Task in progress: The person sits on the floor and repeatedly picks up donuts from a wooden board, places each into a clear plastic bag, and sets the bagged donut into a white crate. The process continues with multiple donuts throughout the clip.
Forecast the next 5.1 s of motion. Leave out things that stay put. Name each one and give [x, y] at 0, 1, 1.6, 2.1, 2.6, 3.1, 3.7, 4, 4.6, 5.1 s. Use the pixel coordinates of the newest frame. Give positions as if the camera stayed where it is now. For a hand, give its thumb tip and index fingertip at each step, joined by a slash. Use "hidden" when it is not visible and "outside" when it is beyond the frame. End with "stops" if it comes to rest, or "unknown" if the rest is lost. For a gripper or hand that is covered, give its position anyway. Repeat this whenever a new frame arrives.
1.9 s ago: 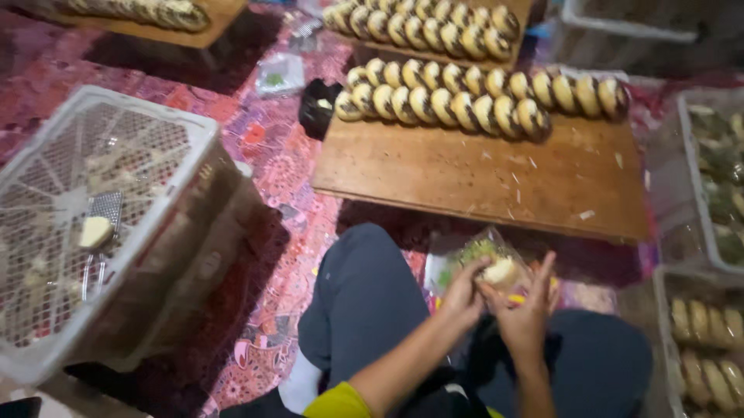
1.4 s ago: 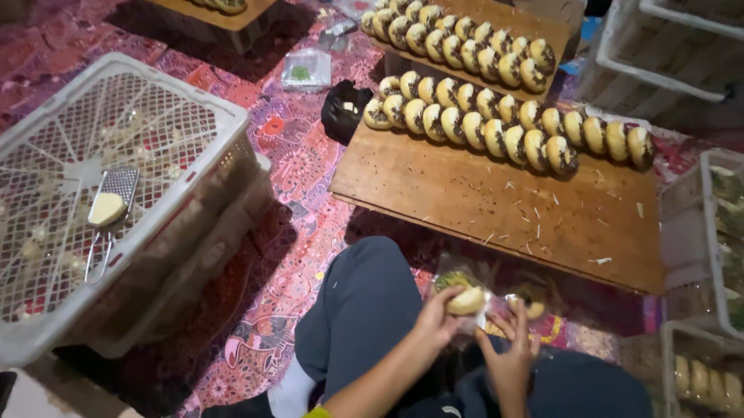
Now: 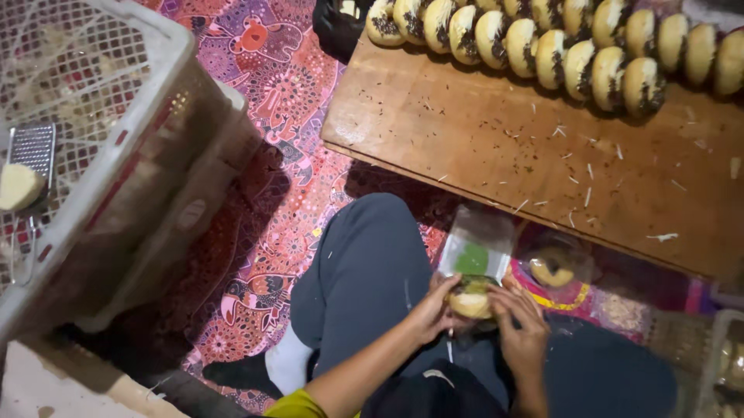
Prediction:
chocolate sprinkle and cheese donut: [471, 300] outside [492, 394] [487, 404] outside [492, 405] [447, 392] [447, 400] [443, 376] [406, 310]
clear plastic bag with green logo: [471, 295] [492, 412] [493, 388] [501, 396] outside [498, 403] [459, 387] [452, 395] [443, 373] [406, 310]
left hand: [459, 285]/[464, 281] [498, 379]/[502, 386] [495, 359]/[510, 360] [492, 382]/[517, 362] [510, 395]/[522, 374] [485, 400]/[505, 385] [442, 362]/[463, 360] outside/[526, 413] [427, 350]/[445, 339] [372, 283]/[381, 278]
right hand: [500, 303]/[499, 292] [502, 397]/[505, 376] [512, 386]/[522, 363] [695, 397]/[699, 401] [526, 410]/[537, 401] [590, 362]/[596, 356] [546, 369]/[563, 313] [471, 417]/[470, 329] [449, 373]/[476, 374] [443, 286]/[431, 279]

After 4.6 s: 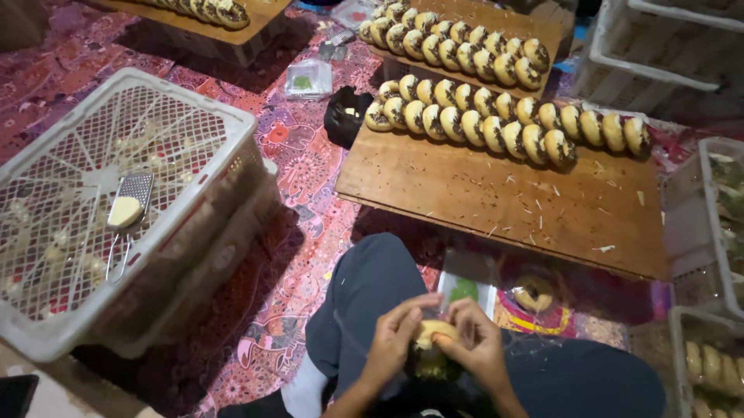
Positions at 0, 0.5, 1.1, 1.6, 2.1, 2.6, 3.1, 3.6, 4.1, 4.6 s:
chocolate sprinkle and cheese donut: [434, 345] [400, 311] [379, 320] [528, 310] [540, 313] [528, 306] [514, 297] [524, 292] stops
clear plastic bag with green logo: [434, 343] [400, 311] [379, 320] [528, 310] [540, 313] [528, 306] [514, 297] [524, 292] stops
clear plastic bag with green logo: hidden hidden hidden hidden hidden hidden [584, 314] [510, 273] [445, 304] [436, 323]
left hand: [417, 312]/[431, 308] [370, 281]/[377, 279] [358, 326]/[358, 323] [441, 306]/[440, 292] [516, 303]/[511, 288] [529, 308]/[507, 300] [521, 296]/[488, 276] [508, 265]/[521, 268] [441, 281]/[457, 288] [433, 302]/[445, 313]
right hand: [438, 338]/[459, 335] [428, 287]/[417, 286] [410, 317]/[414, 322] [530, 312]/[543, 309] [543, 312]/[562, 306] [563, 289]/[569, 286] [609, 320]/[616, 312] [596, 322]/[602, 311] [448, 304]/[456, 287] [438, 322]/[440, 302]

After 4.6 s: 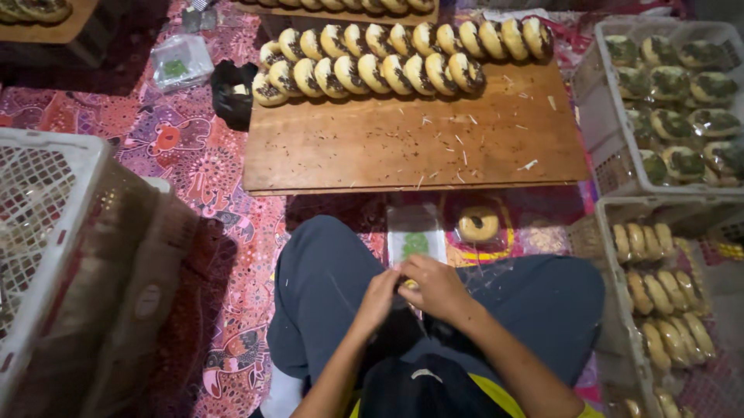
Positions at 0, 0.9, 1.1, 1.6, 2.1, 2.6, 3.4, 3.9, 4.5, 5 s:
chocolate sprinkle and cheese donut: [466, 73] [466, 73] [466, 63] [510, 138] [485, 209] [499, 253] [451, 256] [428, 257] [439, 319] [351, 295]
clear plastic bag with green logo: [402, 290] [369, 240] [365, 249] [375, 246] [388, 216] [413, 228] [440, 236] [427, 249] [437, 317] [362, 293]
left hand: [395, 269]/[409, 275] [347, 230]/[369, 224] [348, 232]/[372, 228] [357, 231]/[377, 223] [359, 211]/[383, 200] [378, 224]/[412, 213] [427, 240]/[423, 219] [419, 255]/[415, 245] [427, 300]/[436, 303] [333, 303]/[342, 291]
right hand: [403, 291]/[400, 271] [462, 109]/[490, 89] [453, 65]/[507, 49] [497, 172]/[553, 134] [470, 233]/[554, 185] [482, 285]/[582, 253] [447, 289]/[528, 232] [458, 276]/[468, 253] [436, 308]/[439, 297] [493, 294]/[514, 248]

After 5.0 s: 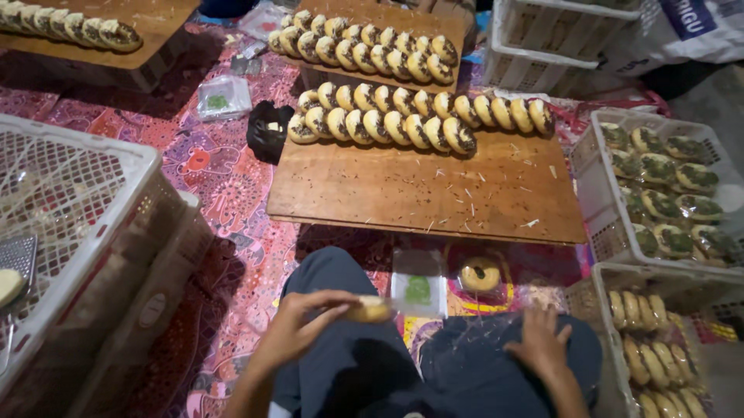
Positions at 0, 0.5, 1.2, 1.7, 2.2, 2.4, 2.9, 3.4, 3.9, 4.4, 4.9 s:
chocolate sprinkle and cheese donut: [367, 309] [408, 352] [334, 308] [371, 336] [483, 282] [473, 273] [478, 286] outside outside hidden hidden
clear plastic bag with green logo: [378, 308] [408, 349] [334, 308] [371, 336] [484, 282] [474, 273] [479, 283] outside outside hidden hidden
left hand: [350, 313]/[359, 304] [370, 314]/[407, 303] [312, 334]/[315, 336] [337, 349]/[339, 340] [337, 346]/[340, 335] [333, 342]/[336, 332] [397, 286]/[399, 273] [435, 345]/[439, 348] [279, 275]/[294, 269] [390, 278]/[386, 262] [396, 291]/[396, 277]
right hand: [496, 339]/[519, 295] [410, 367]/[402, 334] [364, 312]/[364, 312] [385, 327]/[389, 308] [482, 275]/[485, 276] [470, 270]/[470, 279] [486, 298]/[499, 277] outside outside [539, 308]/[544, 293] [399, 271]/[407, 269]

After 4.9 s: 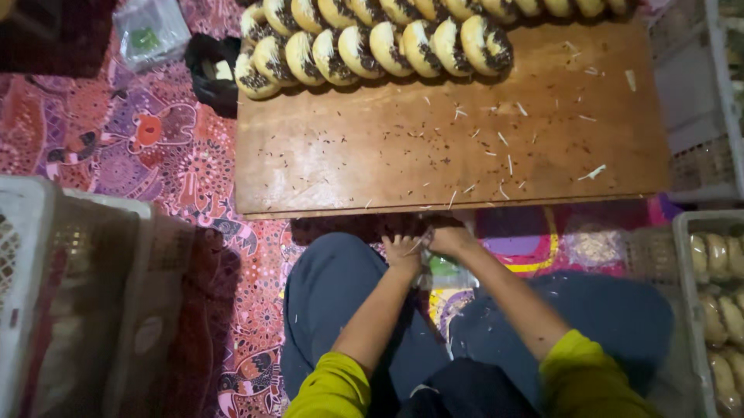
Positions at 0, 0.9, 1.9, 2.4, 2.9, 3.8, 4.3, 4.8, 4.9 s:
chocolate sprinkle and cheese donut: [486, 45] [485, 37] [534, 198] [517, 304] [493, 284] [464, 356] [470, 382] [423, 389] [443, 399]
clear plastic bag with green logo: [439, 262] [384, 239] [407, 241] [496, 294] [499, 298] [462, 365] [472, 397] [433, 404] outside
left hand: [420, 258]/[418, 239] [364, 232]/[385, 229] [368, 245]/[395, 233] [467, 294]/[478, 280] [500, 313]/[506, 305] [460, 363]/[450, 324] [446, 342]/[457, 351] [409, 394]/[427, 382] [422, 391]/[437, 380]
right hand: [423, 240]/[431, 235] [468, 42]/[537, 22] [507, 233]/[612, 195] [510, 367]/[612, 318] [505, 329]/[608, 305] [491, 349]/[485, 348] [468, 390]/[457, 372] [530, 394]/[525, 386] outside/[472, 408]

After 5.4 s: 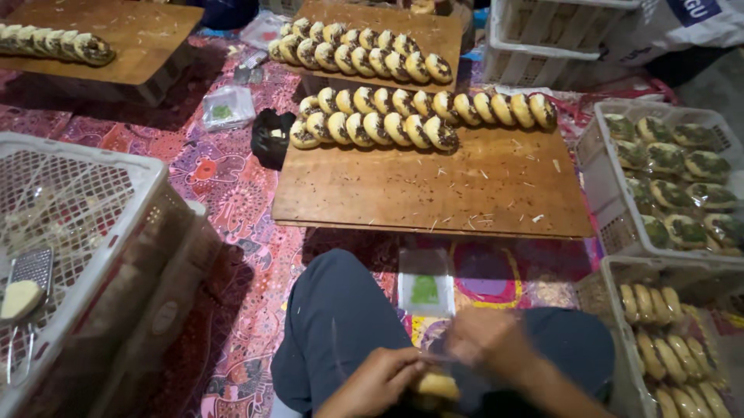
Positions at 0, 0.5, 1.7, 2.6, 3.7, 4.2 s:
chocolate sprinkle and cheese donut: [435, 389] [442, 406] [364, 303] [401, 307] [489, 278] [489, 278]
clear plastic bag with green logo: [435, 383] [442, 406] [363, 299] [401, 307] [489, 278] [489, 278]
chocolate sprinkle and cheese donut: [441, 134] [441, 134] hidden hidden hidden [458, 144]
clear plastic bag with green logo: hidden hidden hidden hidden [424, 274] [389, 267]
left hand: [414, 364]/[425, 359] [435, 383]/[441, 382] [332, 285]/[342, 282] [365, 328]/[365, 316] [417, 276]/[391, 256] [380, 256]/[397, 258]
right hand: [464, 337]/[470, 333] [440, 383]/[443, 370] [382, 273]/[372, 273] [421, 308]/[424, 299] [425, 285]/[427, 266] [452, 143]/[486, 135]

